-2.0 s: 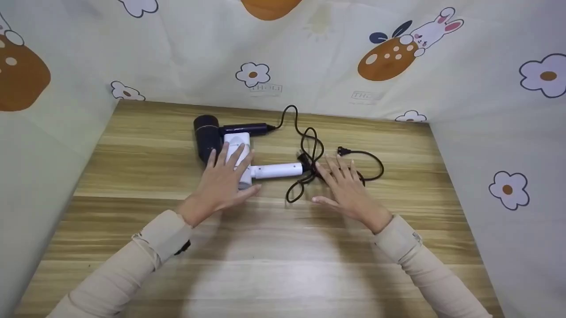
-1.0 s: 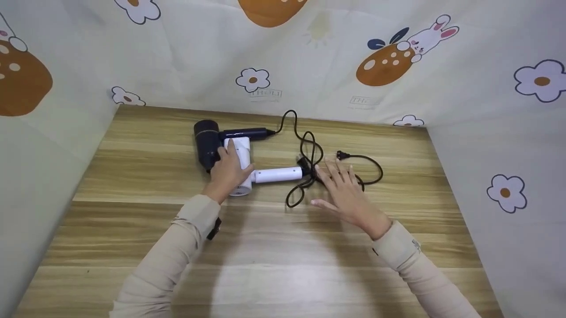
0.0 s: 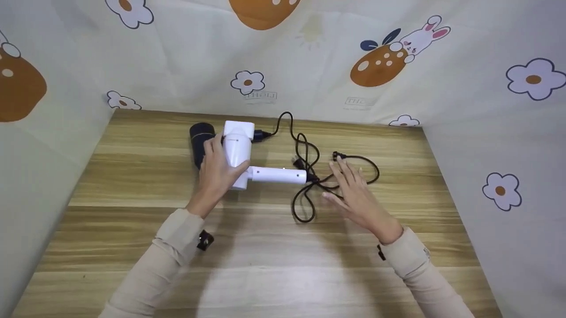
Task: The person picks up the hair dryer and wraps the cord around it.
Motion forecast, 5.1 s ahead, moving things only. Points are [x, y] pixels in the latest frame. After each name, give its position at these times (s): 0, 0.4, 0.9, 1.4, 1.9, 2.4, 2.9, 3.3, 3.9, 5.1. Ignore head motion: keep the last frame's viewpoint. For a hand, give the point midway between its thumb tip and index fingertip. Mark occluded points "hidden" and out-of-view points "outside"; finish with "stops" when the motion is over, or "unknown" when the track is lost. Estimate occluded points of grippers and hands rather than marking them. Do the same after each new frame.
white hair dryer with black cord: [243, 168] [241, 161] [243, 164] [243, 165] [251, 174] [248, 178] [241, 174] [234, 166] [239, 174] [248, 191]
left hand: [232, 150] [223, 148] [225, 152] [228, 152] [238, 161] [235, 164] [226, 161] [220, 154] [227, 161] [237, 177]
right hand: [324, 181] [323, 183] [309, 192] [296, 198] [316, 196] [327, 182] [314, 186] [291, 207] [312, 201] [326, 173]

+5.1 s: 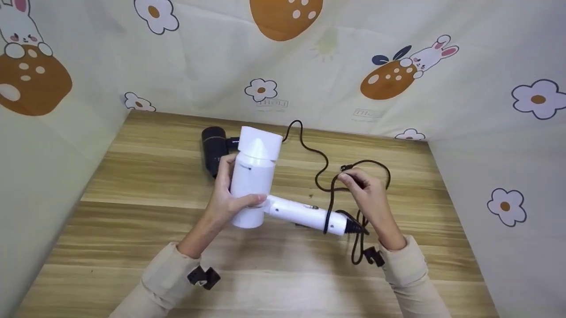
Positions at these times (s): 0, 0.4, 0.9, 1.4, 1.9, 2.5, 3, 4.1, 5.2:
white hair dryer with black cord: [261, 193] [253, 184] [243, 175] [245, 180] [268, 195] [264, 199] [259, 186] [256, 188] [259, 196]
left hand: [251, 178] [241, 170] [229, 164] [234, 171] [261, 183] [255, 185] [245, 173] [247, 175] [248, 180]

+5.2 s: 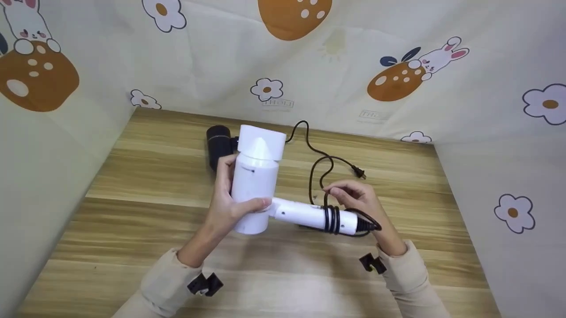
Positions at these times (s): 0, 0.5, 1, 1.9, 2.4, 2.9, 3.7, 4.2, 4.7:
white hair dryer with black cord: [264, 197] [259, 185] [250, 174] [265, 195] [268, 200] [261, 185] [252, 177] [262, 189] [265, 193]
left hand: [253, 181] [247, 170] [236, 164] [260, 179] [261, 184] [250, 171] [241, 166] [254, 176] [257, 180]
right hand: [325, 194] [314, 207] [308, 217] [330, 200] [326, 198] [317, 203] [308, 214] [319, 207] [326, 198]

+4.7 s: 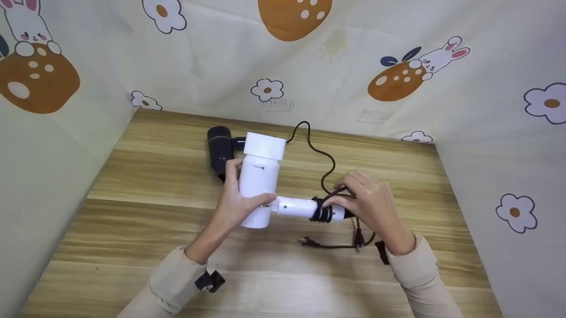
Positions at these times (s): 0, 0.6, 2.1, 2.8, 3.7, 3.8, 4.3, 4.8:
white hair dryer with black cord: [266, 193] [269, 202] [258, 175] [273, 197] [268, 186] [264, 181] [252, 172] [266, 185]
left hand: [258, 181] [262, 188] [246, 163] [266, 182] [255, 174] [249, 169] [237, 162] [256, 173]
right hand: [327, 198] [330, 189] [317, 209] [328, 203] unknown

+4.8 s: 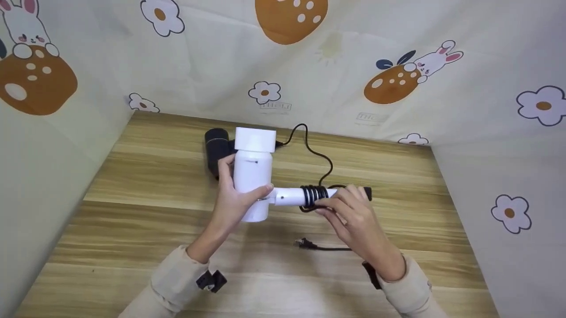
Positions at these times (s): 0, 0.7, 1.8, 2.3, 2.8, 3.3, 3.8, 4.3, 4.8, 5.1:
white hair dryer with black cord: [263, 186] [270, 198] [264, 190] [253, 180] [255, 184] [264, 194] [276, 205] [273, 202] [284, 202] [333, 169]
left hand: [253, 174] [265, 184] [250, 177] [240, 169] [243, 173] [255, 181] [269, 190] [264, 188] [265, 181] [266, 181]
right hand: [312, 209] [313, 208] [310, 217] [299, 219] [299, 233] [307, 216] [310, 201] [293, 219] [299, 215] [330, 194]

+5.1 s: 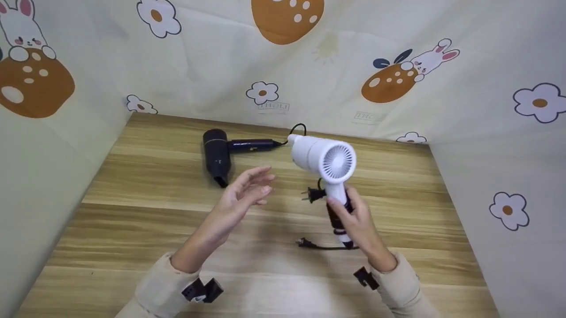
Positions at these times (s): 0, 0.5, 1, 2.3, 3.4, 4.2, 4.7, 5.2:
white hair dryer with black cord: [331, 168] [384, 159] [395, 171] [392, 168] stops
left hand: [264, 181] [248, 193] [253, 200] [247, 193] [217, 155] [213, 155] stops
right hand: [328, 193] [378, 177] [388, 186] [390, 173] [325, 197] [322, 207] [327, 209] [330, 208]

